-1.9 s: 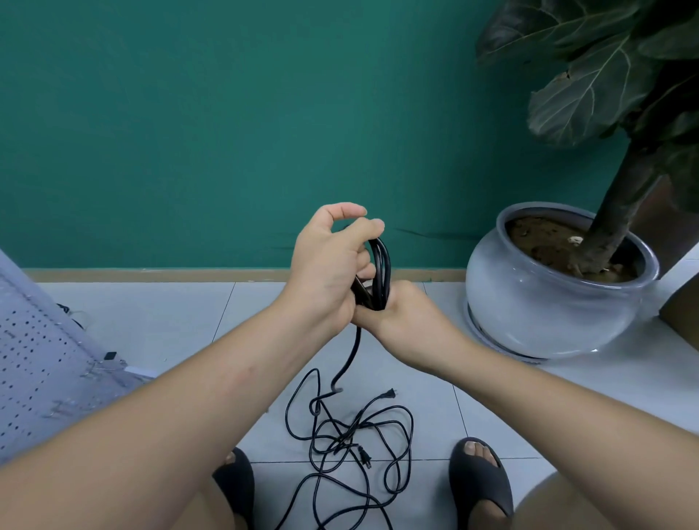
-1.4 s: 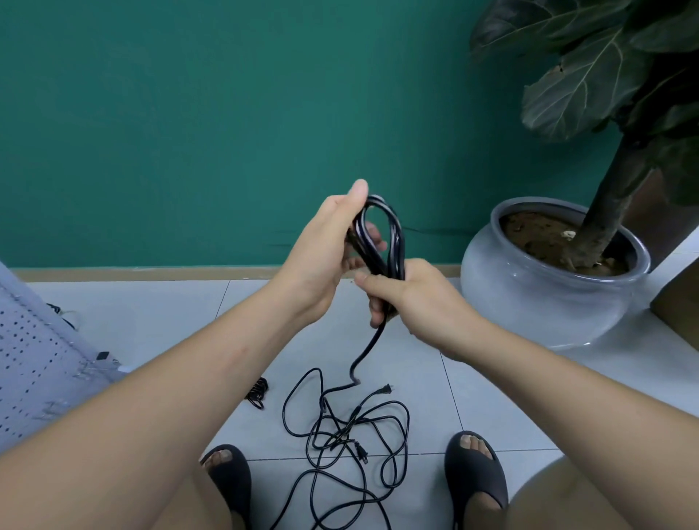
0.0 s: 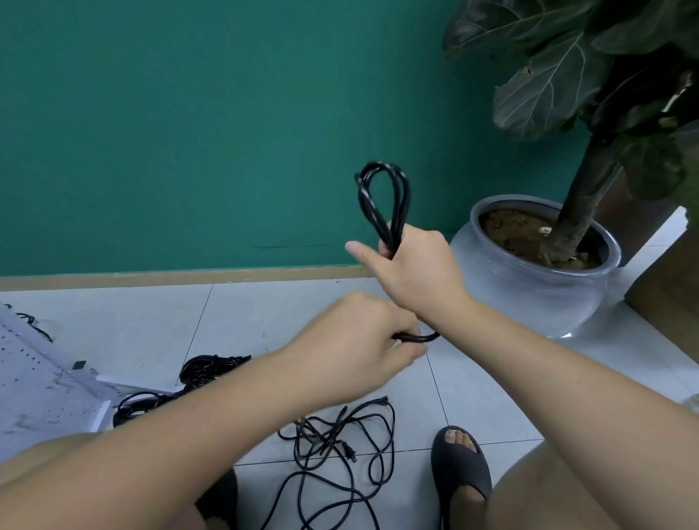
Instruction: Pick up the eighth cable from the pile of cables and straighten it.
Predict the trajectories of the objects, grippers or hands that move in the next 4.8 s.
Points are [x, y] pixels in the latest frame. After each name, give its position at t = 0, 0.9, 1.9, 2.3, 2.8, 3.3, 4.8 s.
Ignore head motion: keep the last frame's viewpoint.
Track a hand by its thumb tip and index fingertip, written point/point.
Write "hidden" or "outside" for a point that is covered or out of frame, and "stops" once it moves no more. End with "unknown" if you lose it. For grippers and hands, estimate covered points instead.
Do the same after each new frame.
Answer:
long black power cable: [389, 224] [350, 267] [350, 276] [340, 278] [362, 258] [425, 210] [366, 255]
left hand: [422, 342]/[397, 354] [342, 226]/[305, 216] [347, 199]/[350, 230] [341, 193]/[324, 214] [322, 191]/[352, 230] [373, 343]/[386, 343] [344, 236]/[321, 255]
right hand: [350, 243]/[395, 263] [339, 305]/[367, 310] [312, 318]/[328, 313] [304, 304]/[329, 315] [335, 285]/[358, 310] [382, 222]/[408, 251] [353, 213]/[369, 278]

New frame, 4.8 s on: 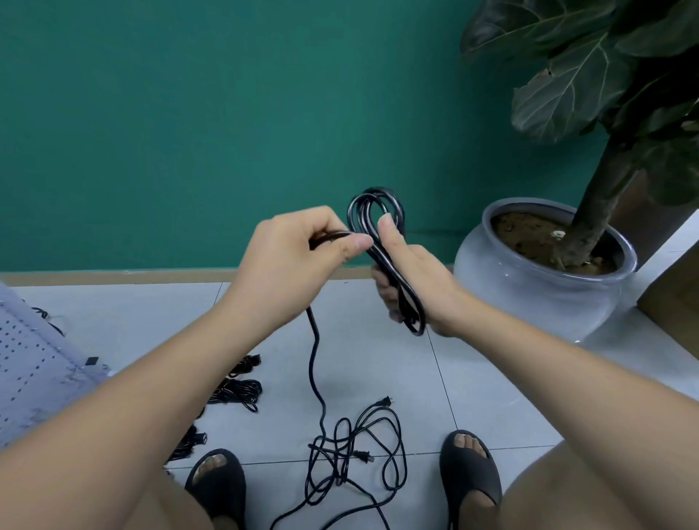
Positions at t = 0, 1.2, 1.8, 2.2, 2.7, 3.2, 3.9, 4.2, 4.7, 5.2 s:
long black power cable: [388, 257] [361, 275] [408, 223] [470, 189] [411, 225] [390, 275] [376, 275] [378, 286] [378, 287] [377, 268]
left hand: [366, 237]/[342, 256] [350, 190]/[333, 207] [376, 246]/[397, 268] [417, 352]/[434, 365] [427, 323]/[415, 346] [377, 257]/[361, 259] [359, 227]/[350, 216] [361, 220]/[359, 217] [386, 207]/[379, 225] [355, 174]/[365, 211]
right hand: [375, 214]/[389, 279] [329, 305]/[344, 317] [383, 253]/[397, 276] [437, 208]/[444, 233] [390, 242]/[424, 264] [380, 223]/[374, 298] [379, 310]/[392, 313] [368, 320]/[370, 326] [337, 337]/[344, 328] [350, 295]/[371, 311]

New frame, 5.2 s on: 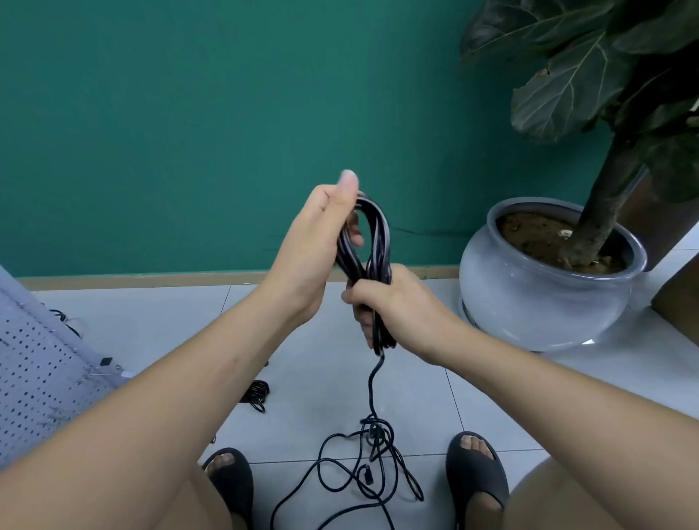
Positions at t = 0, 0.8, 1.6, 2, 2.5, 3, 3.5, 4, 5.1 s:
long black power cable: [374, 268] [468, 198] [381, 286] [370, 298] [369, 286] [367, 274] [407, 233] [436, 219] [446, 218]
left hand: [350, 177]/[362, 212] [421, 372]/[431, 397] [372, 262]/[342, 234] [353, 257]/[329, 245] [359, 236]/[355, 218] [363, 206]/[346, 203] [367, 304]/[364, 312] [390, 363]/[383, 351] [280, 295]/[276, 309]
right hand: [348, 295]/[368, 310] [436, 213]/[452, 235] [365, 240]/[367, 313] [358, 319]/[392, 349] [347, 312]/[367, 309] [347, 310]/[358, 316] [384, 269]/[392, 284] [405, 257]/[414, 270] [419, 257]/[433, 269]

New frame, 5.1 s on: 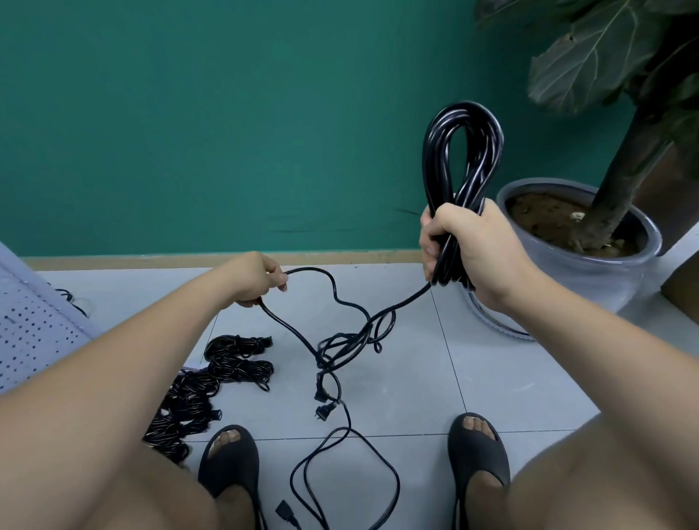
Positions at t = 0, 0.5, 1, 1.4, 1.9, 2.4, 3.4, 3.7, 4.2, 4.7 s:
long black power cable: [457, 195] [430, 200] [451, 180] [398, 232] [383, 282] [391, 307] [402, 254] [395, 256] [385, 252] [377, 260]
left hand: [284, 275]/[280, 289] [411, 346]/[424, 329] [422, 345]/[415, 369] [394, 281]/[378, 292] [365, 264]/[328, 237] [300, 252]/[314, 250] [315, 184]/[325, 194] [326, 189]/[351, 193] [381, 186]/[375, 178] [388, 195]/[362, 180]
right hand: [429, 235]/[443, 247] [399, 238]/[409, 254] [425, 210]/[445, 221] [385, 252]/[409, 257] [358, 308]/[383, 311] [402, 340]/[418, 341] [399, 294]/[408, 302] [387, 290]/[407, 296] [372, 283]/[398, 283] [364, 290]/[385, 281]

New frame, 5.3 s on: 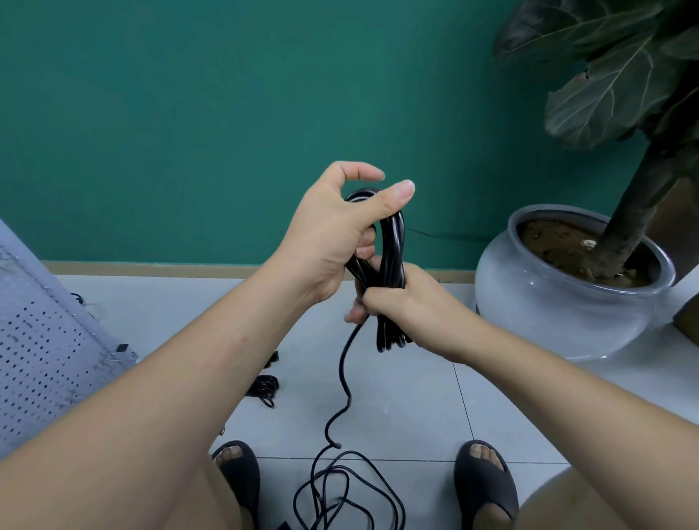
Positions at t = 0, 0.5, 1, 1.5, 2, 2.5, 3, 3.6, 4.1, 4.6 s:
long black power cable: [386, 268] [405, 252] [489, 208] [429, 245] [424, 272] [402, 319] [411, 295] [409, 274] [409, 262] [464, 224]
left hand: [405, 191]/[376, 185] [370, 170]/[392, 207] [442, 334]/[451, 360] [439, 305]/[420, 321] [393, 270]/[397, 258] [407, 263]/[386, 214] [411, 214]/[399, 239] [407, 202]/[394, 227] [400, 190]/[394, 221] [395, 362]/[393, 356]
right hand: [367, 303]/[367, 306] [390, 287]/[405, 286] [456, 238]/[466, 243] [404, 263]/[434, 280] [394, 286]/[416, 303] [401, 355]/[423, 340] [399, 328]/[420, 319] [375, 306]/[383, 309] [386, 300]/[408, 300] [425, 263]/[440, 267]

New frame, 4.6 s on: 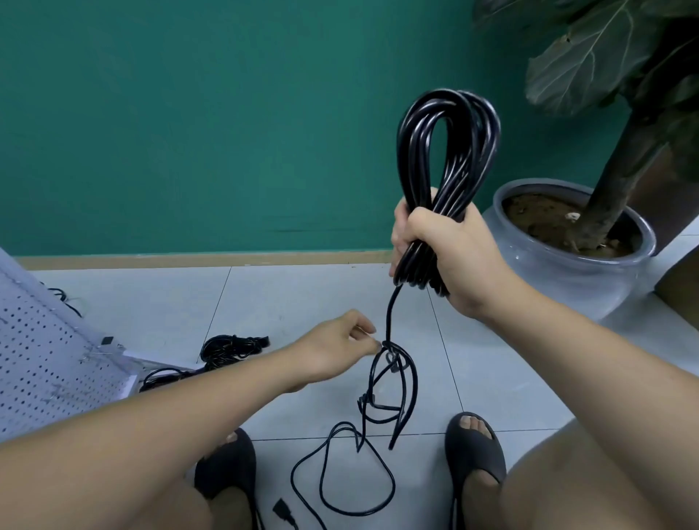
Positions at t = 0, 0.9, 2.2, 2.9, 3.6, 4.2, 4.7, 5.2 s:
long black power cable: [439, 195] [485, 181] [478, 190] [402, 284] [389, 310] [394, 251] [415, 231] [424, 216]
left hand: [379, 339]/[377, 334] [273, 329]/[280, 335] [426, 358]/[433, 370] [391, 284]/[355, 279] [366, 263]/[348, 249] [335, 171]/[402, 209] [359, 193]/[404, 209] [369, 240]/[355, 256]
right hand: [400, 237]/[417, 240] [449, 215]/[463, 222] [446, 219]/[471, 229] [371, 267]/[378, 306] [405, 353]/[413, 347] [379, 290]/[387, 283] [402, 272]/[386, 247] [410, 254]/[390, 235]

